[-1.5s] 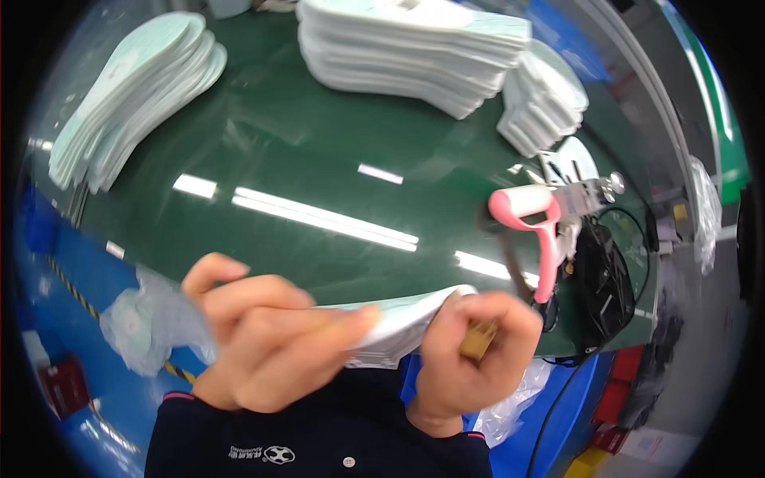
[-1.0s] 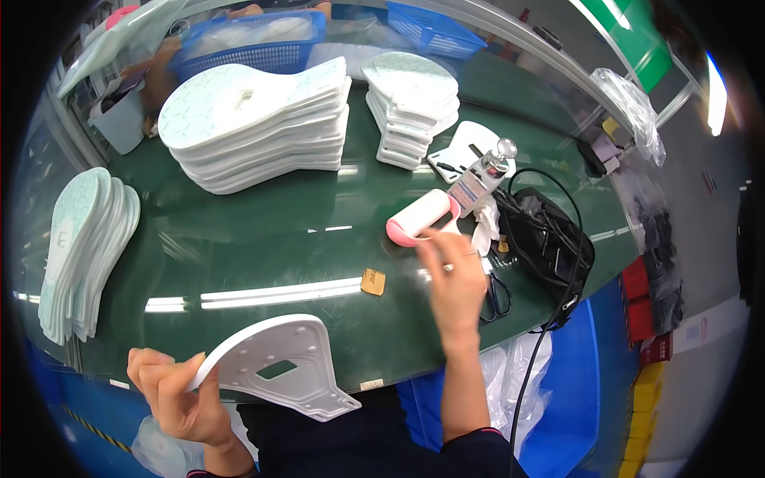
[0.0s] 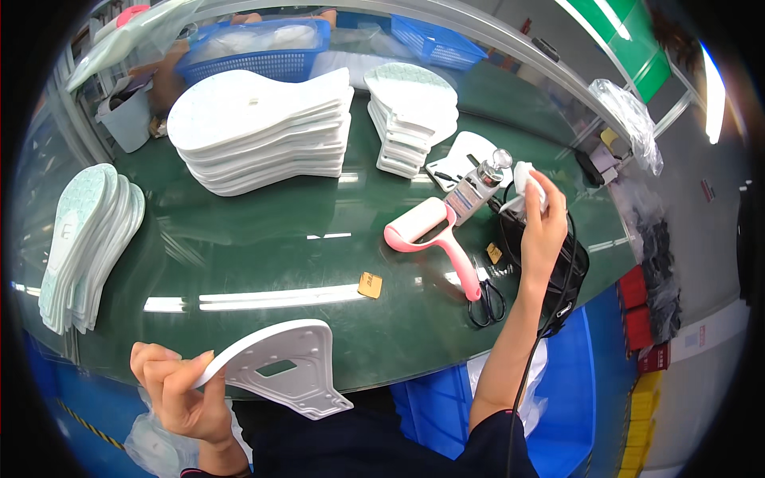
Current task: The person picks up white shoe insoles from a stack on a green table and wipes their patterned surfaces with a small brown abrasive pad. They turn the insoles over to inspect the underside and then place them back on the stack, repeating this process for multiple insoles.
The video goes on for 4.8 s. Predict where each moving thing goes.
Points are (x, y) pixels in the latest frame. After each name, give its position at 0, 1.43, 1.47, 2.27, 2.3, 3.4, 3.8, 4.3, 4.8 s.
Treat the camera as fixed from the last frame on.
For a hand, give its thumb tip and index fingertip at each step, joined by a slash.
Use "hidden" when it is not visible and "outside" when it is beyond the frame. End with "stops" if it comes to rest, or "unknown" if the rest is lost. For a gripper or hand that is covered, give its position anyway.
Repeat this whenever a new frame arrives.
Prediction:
white insole-shaped panel with green leaf pattern: (282, 363) (254, 409) (254, 409) (261, 383) (261, 380) (268, 390) (262, 398) (276, 370) (281, 368)
white wiping cloth: (526, 191) (503, 166) (505, 165) (408, 317) (366, 345) (400, 349) (356, 399) (343, 309) (485, 228)
left hand: (226, 363)/(206, 358) (256, 424)/(243, 419) (257, 424)/(245, 420) (273, 397)/(254, 394) (273, 394)/(253, 391) (277, 400)/(255, 399) (282, 405)/(265, 412) (263, 384)/(251, 390) (243, 371)/(221, 372)
right hand: (529, 191)/(538, 175) (503, 164)/(509, 154) (503, 163)/(509, 153) (413, 310)/(416, 273) (364, 363)/(350, 335) (399, 365)/(426, 316) (337, 435)/(364, 398) (337, 337)/(335, 319) (492, 229)/(491, 223)

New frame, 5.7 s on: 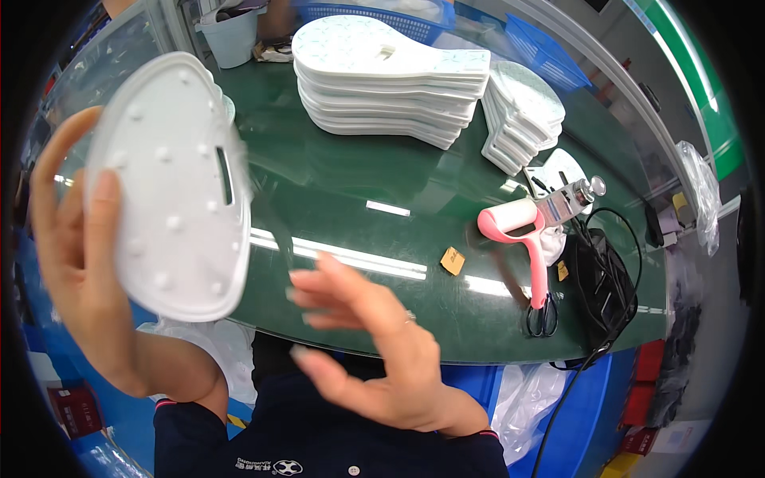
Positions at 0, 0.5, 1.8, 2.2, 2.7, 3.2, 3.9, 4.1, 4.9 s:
white insole-shaped panel with green leaf pattern: (173, 191) (390, 264) (388, 286) (373, 298) (382, 320) (377, 327) (376, 330) (376, 330) (359, 326)
black-handled scissors: (541, 312) (541, 312) (544, 315) (558, 319) (483, 348) (473, 361) (472, 367) (472, 369) (553, 318)
left hand: (113, 176)/(103, 122) (404, 301)/(367, 180) (372, 294)/(360, 264) (363, 330)/(349, 295) (367, 364)/(360, 332) (357, 380)/(359, 343) (358, 379)/(363, 347) (358, 380)/(365, 350) (352, 367)/(339, 338)
right hand: (308, 356)/(323, 257) (404, 322)/(428, 259) (544, 329)/(556, 317) (557, 336)/(578, 302) (468, 378)/(474, 338) (464, 383)/(463, 345) (465, 387)/(462, 353) (466, 387)/(461, 355) (551, 314)/(561, 293)

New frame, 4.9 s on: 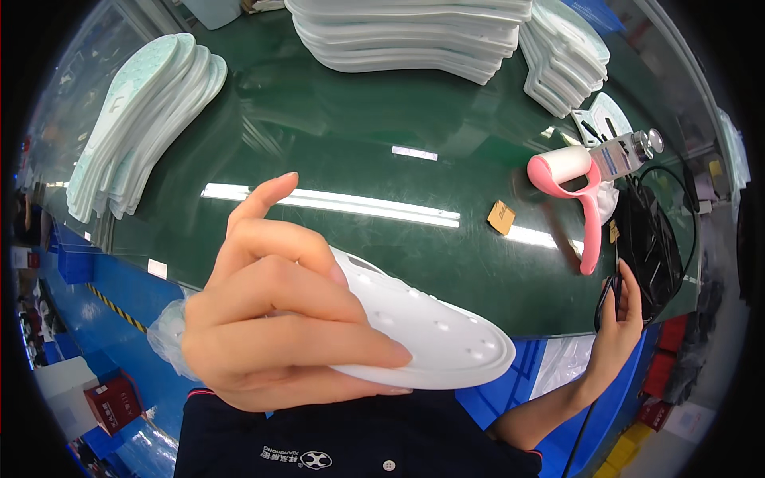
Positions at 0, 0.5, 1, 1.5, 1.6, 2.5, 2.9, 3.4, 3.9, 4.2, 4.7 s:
white insole-shaped panel with green leaf pattern: (400, 329) (374, 286) (424, 257) (508, 220) (510, 239) (511, 267) (510, 262) (511, 273) (511, 279) (501, 268) (483, 263)
left hand: (390, 383)/(373, 349) (318, 264)/(272, 201) (333, 125)/(347, 24) (389, 379)/(357, 173) (381, 390)/(344, 195) (284, 359)/(353, 241) (274, 358)/(337, 259) (281, 352)/(343, 257) (283, 355)/(339, 262) (270, 339)/(323, 269) (253, 339)/(297, 271)
right hand: (609, 287)/(620, 264) (550, 359)/(548, 228) (473, 335)/(419, 281) (563, 332)/(531, 273) (569, 340)/(537, 298) (565, 373)/(543, 326) (557, 362)/(544, 323) (546, 383)/(549, 304) (526, 412)/(556, 300) (510, 391)/(531, 297) (495, 399)/(519, 298)

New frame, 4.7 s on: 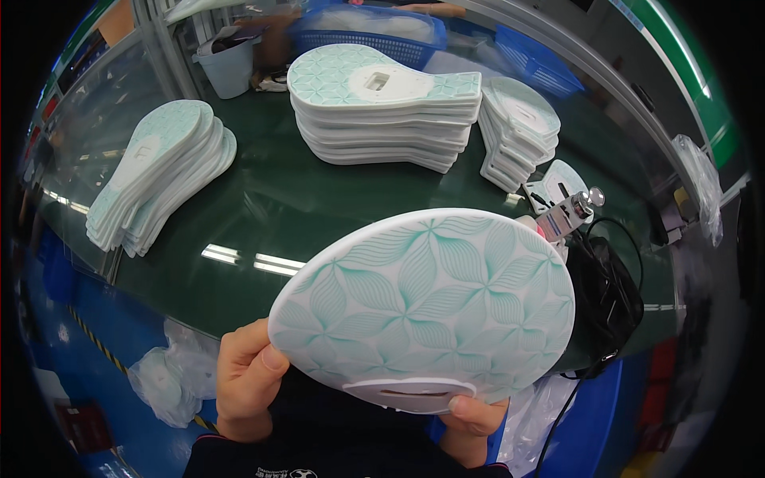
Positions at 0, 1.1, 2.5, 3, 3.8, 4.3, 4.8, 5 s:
white insole-shaped panel with green leaf pattern: (424, 311) (418, 308) (409, 308) (423, 317) (427, 335) (432, 338) (438, 342) (439, 343)
left hand: (272, 352)/(300, 314) (262, 352)/(288, 320) (332, 353)/(311, 263) (306, 319)/(345, 258) (312, 318)/(338, 304) (332, 355)/(357, 296) (337, 381)/(345, 304) (339, 375)/(345, 303)
right hand: (450, 415)/(463, 338) (442, 405)/(458, 329) (460, 392)/(462, 331) (478, 393)/(465, 346) (468, 404)/(470, 341) (483, 411)/(483, 333) (476, 412)/(481, 334) (475, 411)/(481, 334)

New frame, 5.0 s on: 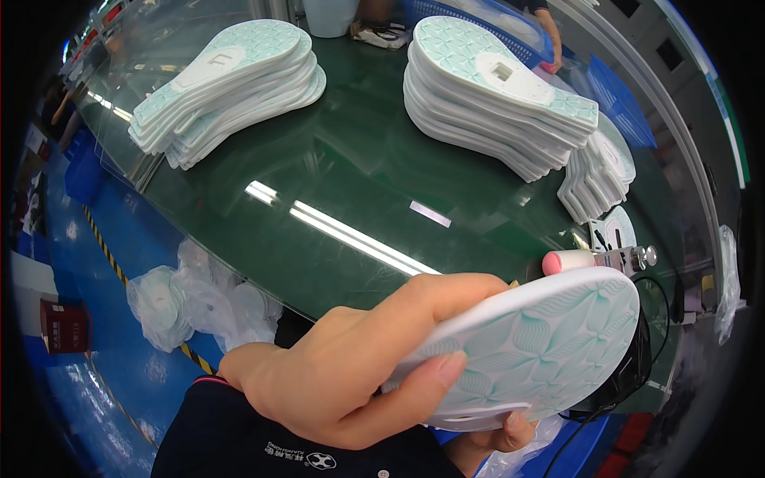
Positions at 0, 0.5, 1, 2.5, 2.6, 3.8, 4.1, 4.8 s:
white insole-shaped panel with green leaf pattern: (522, 351) (504, 337) (525, 314) (503, 310) (503, 310) (510, 304) (509, 305) (504, 301)
left hand: (460, 373)/(483, 293) (426, 274)/(428, 291) (433, 421)/(459, 312) (384, 301)/(437, 266) (382, 302)/(434, 267) (433, 401)/(453, 292) (430, 398)/(453, 299) (288, 265)/(442, 274)
right hand: (511, 424)/(535, 350) (509, 410)/(522, 355) (531, 398)/(543, 346) (599, 376)/(594, 327) (599, 376)/(593, 327) (595, 371)/(582, 322) (595, 372)/(579, 325) (609, 380)/(582, 319)

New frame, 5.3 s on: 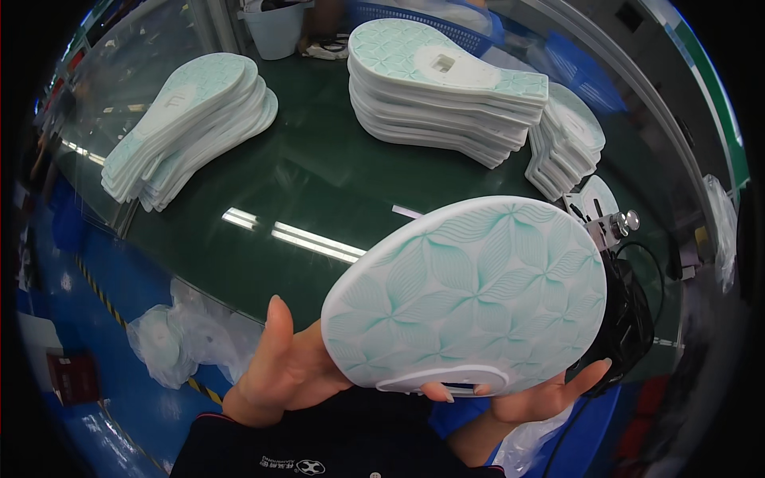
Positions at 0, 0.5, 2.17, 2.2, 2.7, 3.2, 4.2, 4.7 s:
white insole-shaped panel with green leaf pattern: (469, 299) (472, 303) (463, 304) (460, 304) (444, 274) (418, 262) (558, 243) (397, 218)
right hand: (601, 366)/(564, 302) (595, 358)/(561, 302) (596, 364)/(557, 296) (596, 365)/(557, 296) (604, 360)/(550, 282) (559, 350)/(476, 285) (687, 213)/(598, 131) (433, 362)/(458, 284)

